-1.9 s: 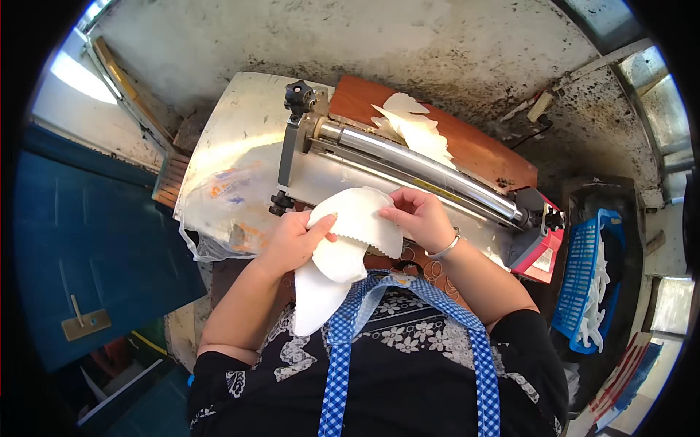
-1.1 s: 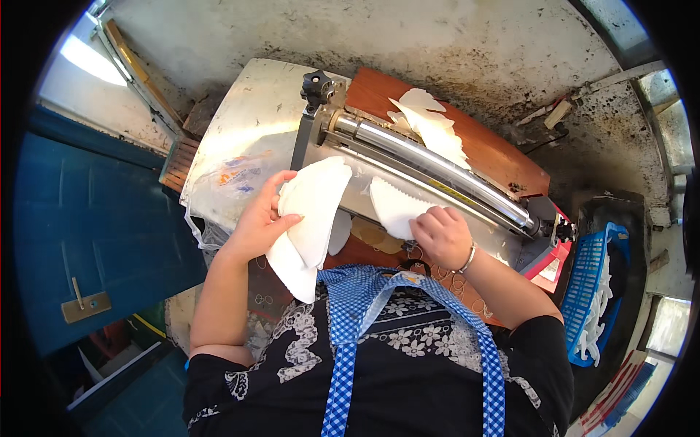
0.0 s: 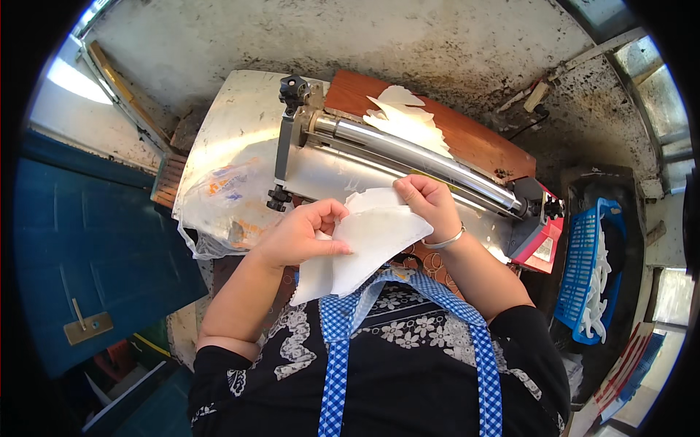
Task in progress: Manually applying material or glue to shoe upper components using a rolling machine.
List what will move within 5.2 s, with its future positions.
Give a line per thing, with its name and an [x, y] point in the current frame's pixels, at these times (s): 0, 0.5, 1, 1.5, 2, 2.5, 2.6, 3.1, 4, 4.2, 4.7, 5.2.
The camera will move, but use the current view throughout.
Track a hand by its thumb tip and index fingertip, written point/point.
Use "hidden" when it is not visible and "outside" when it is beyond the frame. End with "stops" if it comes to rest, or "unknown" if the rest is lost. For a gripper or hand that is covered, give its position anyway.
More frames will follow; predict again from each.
white curved shoe upper piece: [372, 199] [376, 206] [376, 121] [375, 121] hidden hidden hidden hidden hidden hidden hidden hidden
white curved shoe upper piece: [374, 240] [376, 262] [378, 183] [375, 171] [404, 178] hidden hidden hidden hidden hidden hidden hidden
white curved shoe upper piece: hidden hidden hidden hidden [337, 205] [353, 189] [355, 196] [376, 224] [381, 122] [382, 122] [377, 120] hidden
white curved shoe upper piece: hidden hidden hidden hidden hidden hidden hidden [330, 223] [383, 189] [367, 191] [343, 168] [357, 173]
white curved shoe upper piece: [313, 281] [333, 283] [341, 243] [347, 235] [304, 266] [323, 255] [322, 258] [317, 267] [341, 245] [330, 248] [328, 247] [337, 242]
left hand: [347, 253]/[355, 225] [347, 261]/[350, 256] [356, 189]/[362, 183] [350, 177]/[353, 173] [312, 208]/[312, 204] [331, 210]/[331, 204] [326, 214]/[330, 207] [339, 227]/[339, 227] [359, 193]/[364, 198] [343, 192]/[351, 197] [309, 183]/[319, 184] [333, 181]/[341, 186]
right hand: [396, 182]/[389, 193] [396, 172]/[393, 180] [377, 123]/[386, 132] [383, 125]/[393, 128] [417, 199]/[418, 186] [371, 187]/[375, 182] [371, 188]/[370, 189] [379, 201]/[385, 195] [387, 128]/[392, 128] [382, 126]/[391, 132] [395, 128]/[397, 123] [396, 153]/[401, 141]

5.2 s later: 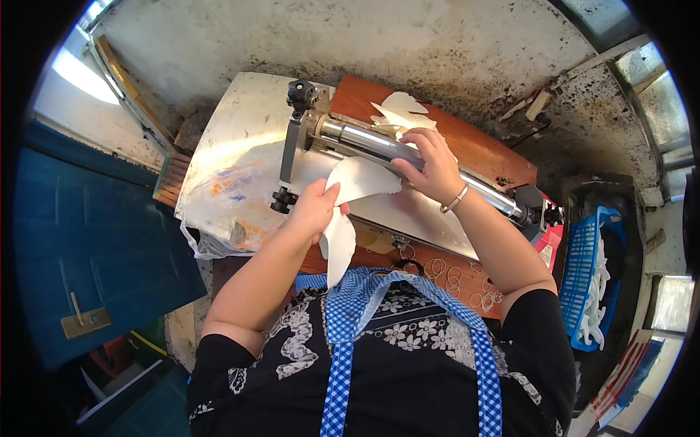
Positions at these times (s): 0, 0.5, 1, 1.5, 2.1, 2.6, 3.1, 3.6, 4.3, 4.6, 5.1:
white curved shoe upper piece: [361, 178] [360, 183] [377, 123] hidden hidden hidden hidden hidden hidden hidden hidden
white curved shoe upper piece: [339, 246] [378, 234] [386, 224] [347, 202] [367, 215] [430, 207] [390, 119] hidden hidden hidden hidden
white curved shoe upper piece: [327, 244] [327, 244] [327, 244] [327, 244] [327, 244] [319, 257] [361, 179] [375, 188] hidden hidden hidden
left hand: [337, 185]/[345, 191] [341, 198]/[350, 197] [362, 187]/[359, 186] [337, 207]/[340, 192] [318, 249]/[318, 239] [315, 255]/[312, 240] [366, 173]/[366, 171] [270, 244]/[270, 244] [330, 209]/[329, 200] [336, 216]/[334, 206] [317, 236]/[313, 229]
right hand: [399, 159]/[405, 147] [376, 128]/[385, 135] [389, 121]/[393, 121] [413, 187]/[416, 174] [394, 238]/[387, 229] [420, 203]/[425, 198] [381, 135]/[389, 136] [407, 220]/[404, 208] [414, 131]/[422, 136] [412, 161]/[399, 154] [411, 146]/[412, 158]

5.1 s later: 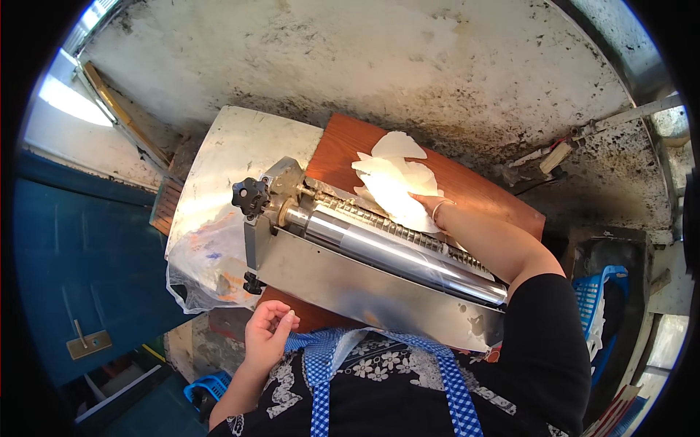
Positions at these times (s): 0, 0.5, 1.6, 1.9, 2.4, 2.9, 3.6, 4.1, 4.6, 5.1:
translucent plastic bag with orange and blue print: [208, 262] [208, 262] [208, 262] [208, 262] [208, 262] [208, 262] [208, 262] [215, 241] [224, 254] [201, 243]
pile of white shoe upper pieces: [396, 181] [405, 189] [404, 194] [407, 188] [406, 175] [474, 157] [305, 286] [195, 339] [219, 264] [197, 249]
left hand: [290, 314]/[287, 306] [405, 152]/[389, 145] [406, 140]/[408, 133] [390, 189]/[374, 177] [395, 171]/[383, 171] [434, 126]/[397, 97] [125, 273]/[146, 246] [197, 263]/[199, 264] [185, 292]/[182, 279] [172, 280]/[172, 269]
right hand: [407, 195]/[408, 205] [420, 190]/[426, 204] [428, 186]/[425, 202] [439, 174]/[425, 183] [413, 181]/[415, 168] [503, 159]/[483, 145] [455, 231]/[410, 204] [278, 324]/[268, 287] [254, 255]/[262, 249] [225, 257]/[254, 246]

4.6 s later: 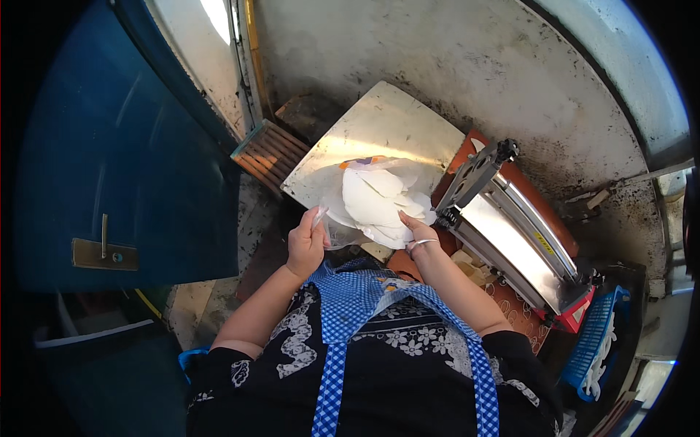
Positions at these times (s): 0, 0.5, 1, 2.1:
translucent plastic bag with orange and blue print: [366, 202] [347, 184] [335, 191] [355, 216]
pile of white shoe upper pieces: [381, 204] [348, 188] [343, 191] [357, 210]
left hand: [324, 223]/[325, 209] [316, 204]/[322, 193] [242, 192]/[244, 200] [314, 234]/[311, 215]
right hand: [396, 212]/[394, 211] [360, 207]/[380, 208] [419, 220]/[424, 210] [468, 144]/[479, 135]

